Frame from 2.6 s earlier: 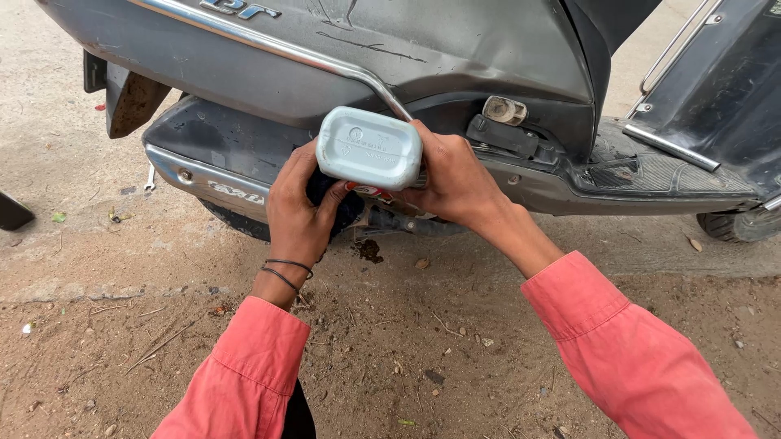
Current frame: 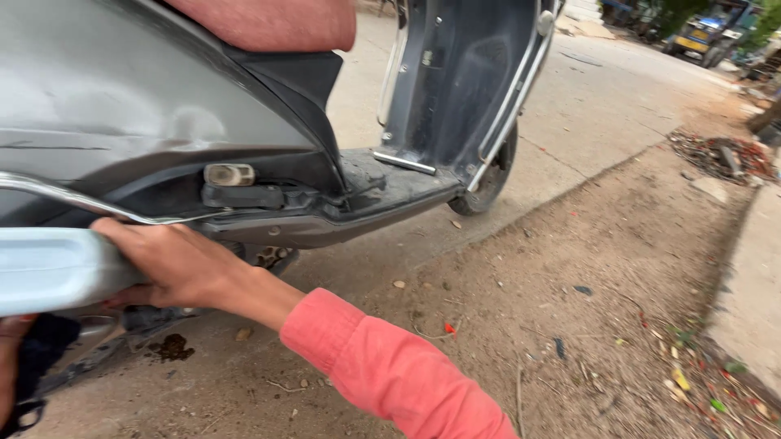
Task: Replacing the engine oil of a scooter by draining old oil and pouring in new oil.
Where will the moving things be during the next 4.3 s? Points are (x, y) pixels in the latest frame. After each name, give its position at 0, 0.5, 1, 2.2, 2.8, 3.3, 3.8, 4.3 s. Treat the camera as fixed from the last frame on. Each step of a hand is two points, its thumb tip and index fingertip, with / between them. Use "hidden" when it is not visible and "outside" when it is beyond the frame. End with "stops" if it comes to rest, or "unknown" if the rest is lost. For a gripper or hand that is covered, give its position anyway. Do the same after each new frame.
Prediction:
grey oil bottle with red collar and spout: (61, 271) (31, 279) (48, 270) (69, 296) (74, 308) (137, 360) (314, 411) (374, 416)
dark blue rag: hidden (20, 352) (48, 342) (39, 359) (24, 368) (12, 426) outside outside
right hand: (107, 306)/(92, 232) (105, 311)/(89, 245) (101, 310)/(87, 238) (149, 311)/(124, 261) (152, 311)/(130, 273) (191, 353)/(145, 319) outside/(332, 431) (392, 405)/(386, 396)

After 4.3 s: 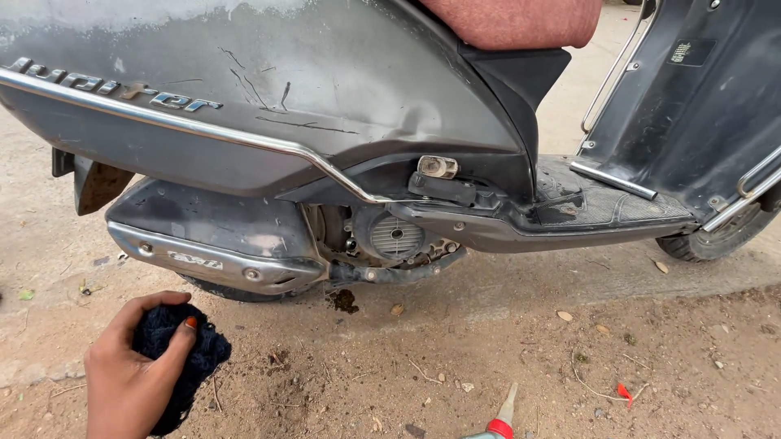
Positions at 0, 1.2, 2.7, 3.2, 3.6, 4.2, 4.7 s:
dark blue rag: (183, 351) (234, 333) (238, 324) stops
metal oil filler cap: (437, 167) (325, 254) (346, 250) stops
left hand: (190, 325)/(182, 298) (233, 315)/(218, 297) (240, 310)/(226, 291) stops
right hand: (514, 432)/(509, 420) (339, 245)/(326, 242) (360, 241)/(358, 240) (353, 244)/(353, 241) (350, 246)/(353, 240) (355, 238)/(353, 240) (352, 237)/(350, 240)

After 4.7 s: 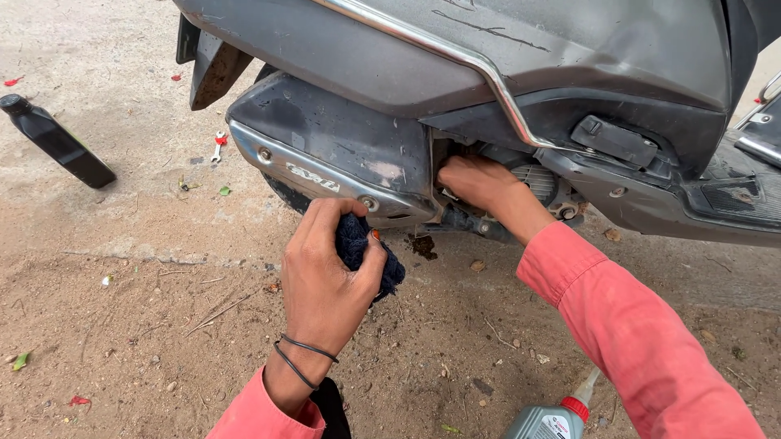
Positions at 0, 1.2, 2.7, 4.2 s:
dark blue rag: (367, 251) (510, 364) (495, 352) (489, 351)
left hand: (372, 236)/(359, 214) (445, 174)/(436, 181) (439, 179)/(438, 167) (437, 179)/(437, 164)
right hand: (455, 179)/(450, 182) (527, 400)/(506, 331) (511, 387)/(496, 317) (508, 391)/(490, 318)

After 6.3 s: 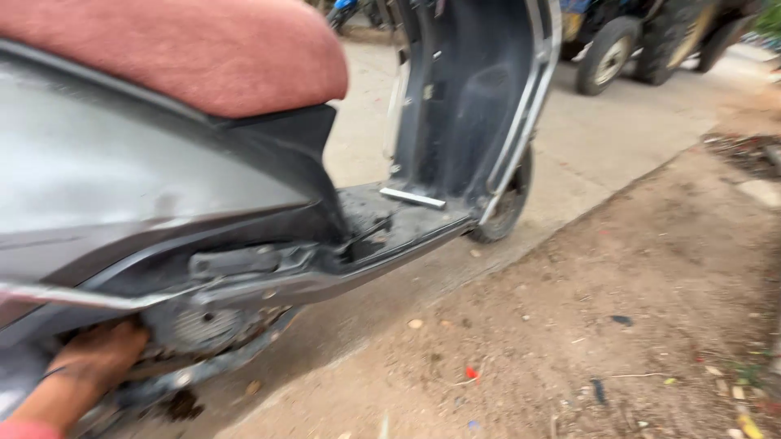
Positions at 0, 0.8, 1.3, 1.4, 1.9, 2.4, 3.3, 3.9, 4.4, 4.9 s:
left hand: (130, 345)/(134, 342) (184, 334)/(183, 328) (184, 340)/(185, 332) (187, 340)/(189, 335) (173, 333)/(172, 325) (158, 339)/(150, 348) (133, 333)/(118, 344) (142, 345)/(137, 351) (164, 341)/(168, 343) (174, 336)/(176, 340)

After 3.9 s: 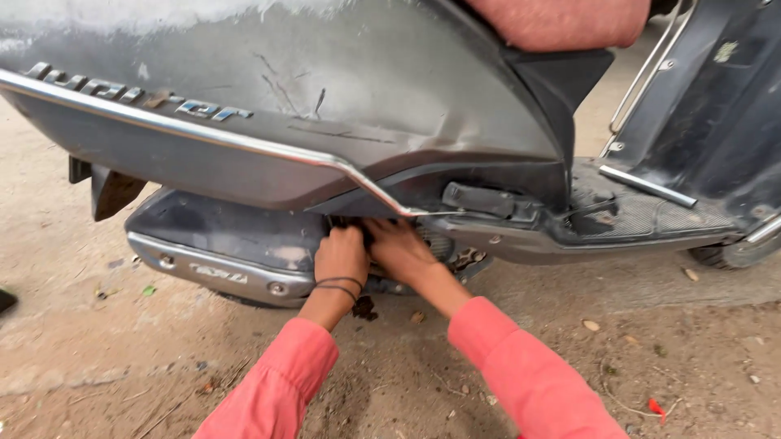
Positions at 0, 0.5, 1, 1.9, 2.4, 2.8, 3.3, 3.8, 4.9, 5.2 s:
left hand: (360, 242)/(353, 246) (367, 246)/(367, 249) (370, 245)/(369, 249) (379, 245)/(379, 244) (367, 245)/(368, 243) (370, 246)/(370, 245) (368, 249)/(370, 241) (364, 252)/(365, 244) (365, 250)/(366, 244) (361, 258)/(365, 245)
right hand: (380, 255)/(367, 235) (410, 260)/(400, 243) (415, 266)/(404, 245) (421, 265)/(412, 245) (415, 262)/(405, 243) stops

